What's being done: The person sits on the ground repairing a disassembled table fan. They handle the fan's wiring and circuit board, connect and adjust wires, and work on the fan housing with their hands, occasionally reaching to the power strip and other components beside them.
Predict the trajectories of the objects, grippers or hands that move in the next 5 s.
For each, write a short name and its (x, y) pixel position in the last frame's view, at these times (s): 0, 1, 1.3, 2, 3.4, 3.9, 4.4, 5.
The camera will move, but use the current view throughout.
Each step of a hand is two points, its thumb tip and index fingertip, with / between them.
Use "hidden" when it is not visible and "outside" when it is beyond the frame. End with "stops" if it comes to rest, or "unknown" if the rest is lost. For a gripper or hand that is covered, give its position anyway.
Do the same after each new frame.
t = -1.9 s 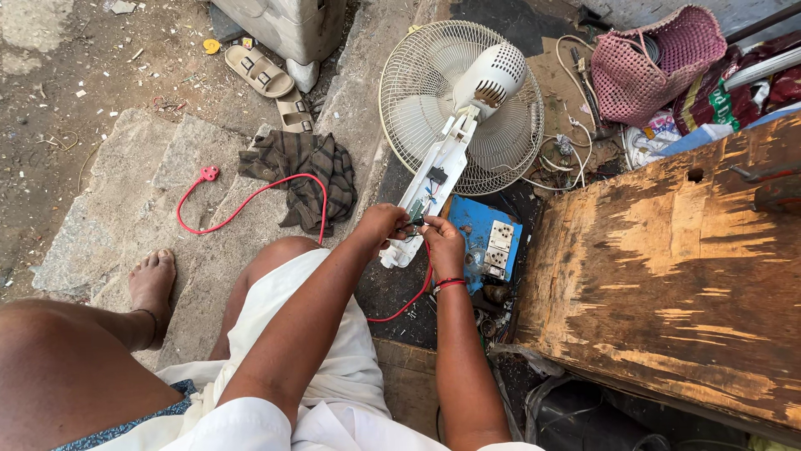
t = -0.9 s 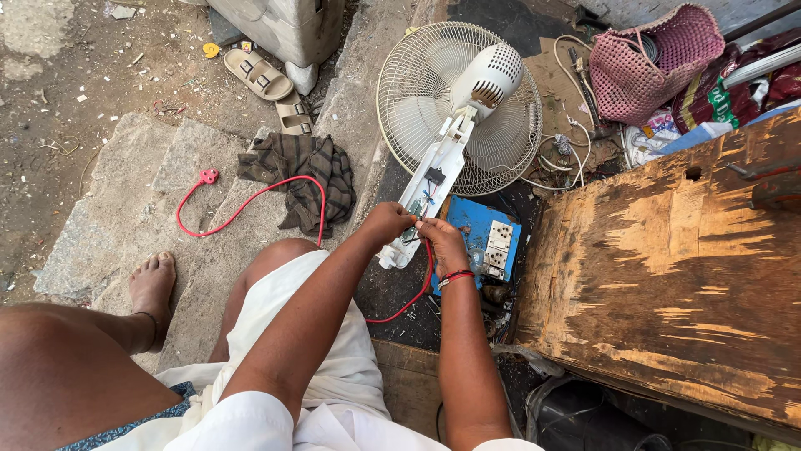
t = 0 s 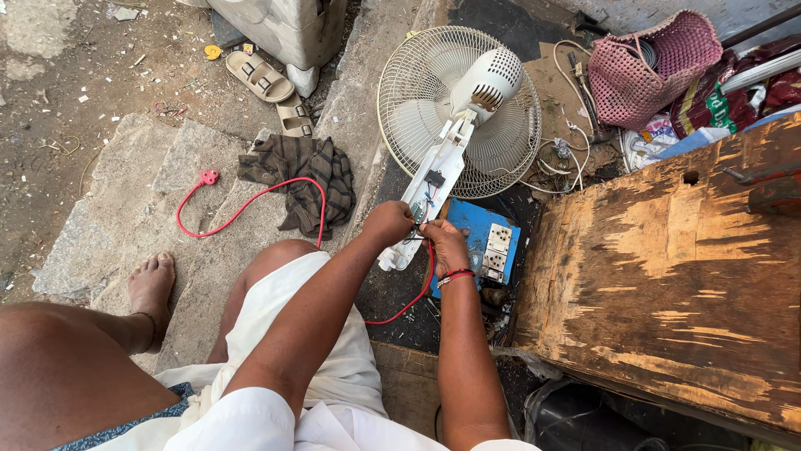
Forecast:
strip of black electrical tape: hidden (420, 229) hidden hidden (429, 220) (430, 219) (435, 217) (436, 223)
left hand: (411, 223)/(411, 221) (414, 228)/(411, 228) (421, 225)/(416, 229) (422, 199)/(423, 217) (435, 210)/(423, 214) (425, 213)/(422, 217) (436, 215)/(424, 219) (429, 218)/(424, 218)
right hand: (421, 224)/(424, 223) (425, 235)/(425, 226) (422, 232)/(422, 226) (428, 220)/(427, 220) (434, 219)/(432, 219) (437, 218)/(440, 222) (439, 217)/(442, 220) (447, 220)/(447, 225)

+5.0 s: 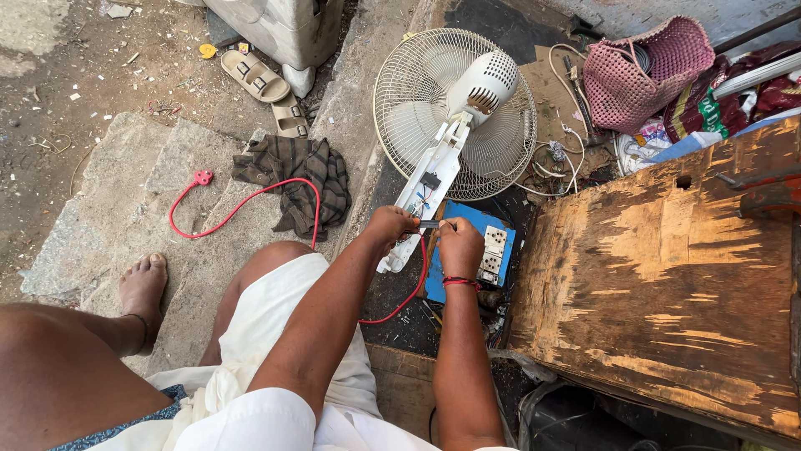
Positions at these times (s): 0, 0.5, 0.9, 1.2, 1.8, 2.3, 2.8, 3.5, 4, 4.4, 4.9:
right hand: (443, 222)/(442, 227) (451, 217)/(453, 221) (448, 218)/(451, 214) (460, 213)/(467, 205) (417, 229)/(420, 221) (426, 222)/(423, 219) (433, 224)/(433, 219) (428, 226)/(427, 218) (430, 227)/(429, 220) (426, 226)/(424, 220) (420, 223)/(422, 224)

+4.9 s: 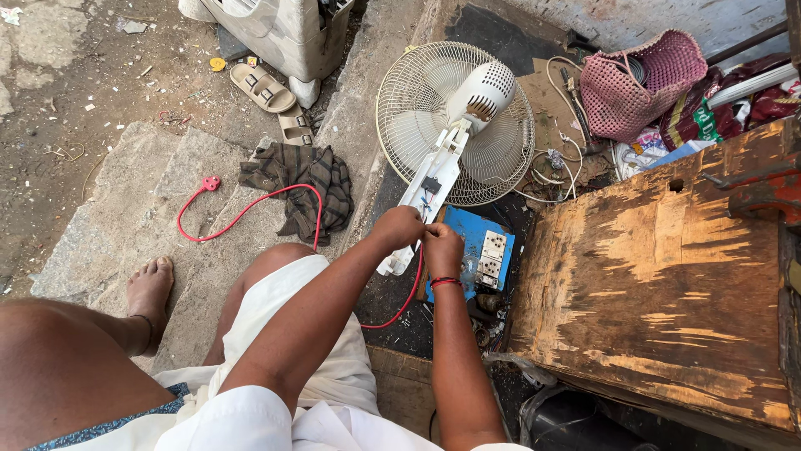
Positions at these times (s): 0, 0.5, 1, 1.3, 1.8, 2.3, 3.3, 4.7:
strip of black electrical tape: (429, 234) (429, 237) (442, 229) (445, 228) (442, 225) (433, 233) hidden (423, 245)
left hand: (421, 229)/(418, 231) (418, 230)/(418, 233) (417, 222)/(414, 226) (431, 229)/(433, 224) (434, 223)/(430, 228) stops
right hand: (422, 230)/(423, 231) (422, 238)/(426, 229) (443, 231)/(441, 228) (453, 232)/(454, 229) (455, 230)/(455, 229) (450, 239)/(453, 238) (433, 233)/(431, 225) (430, 236)/(428, 239)

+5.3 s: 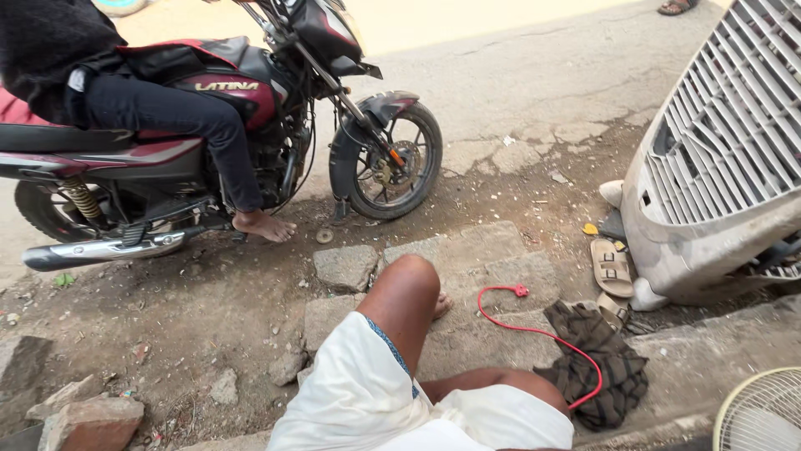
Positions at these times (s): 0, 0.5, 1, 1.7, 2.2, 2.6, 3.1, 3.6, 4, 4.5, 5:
red power cord with plug: (581, 353) (564, 340) (606, 373) (610, 378) (611, 376) (608, 375) (606, 373) (606, 373) (603, 372) (607, 373) (611, 374)

